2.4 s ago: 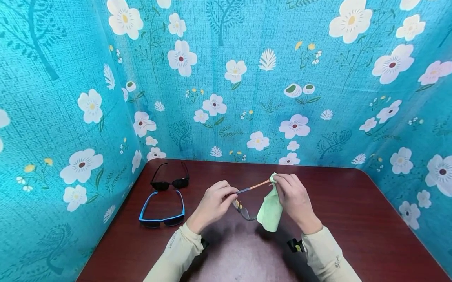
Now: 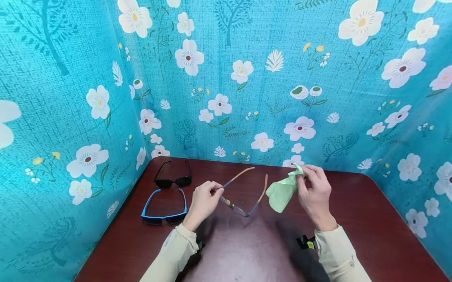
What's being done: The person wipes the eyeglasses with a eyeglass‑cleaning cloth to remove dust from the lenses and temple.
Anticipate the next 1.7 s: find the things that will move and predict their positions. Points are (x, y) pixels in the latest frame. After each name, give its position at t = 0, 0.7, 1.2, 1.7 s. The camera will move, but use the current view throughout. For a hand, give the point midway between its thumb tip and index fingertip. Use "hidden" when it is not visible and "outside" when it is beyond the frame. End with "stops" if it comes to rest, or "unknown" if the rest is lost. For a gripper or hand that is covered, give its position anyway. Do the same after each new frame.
gray eyeglasses with orange temples: (242, 202) (231, 195) stops
light green cleaning cloth: (282, 191) (309, 205) (326, 224) (325, 229)
left hand: (227, 190) (218, 189) (214, 190) (213, 188)
right hand: (302, 170) (324, 182) (334, 191) (325, 197)

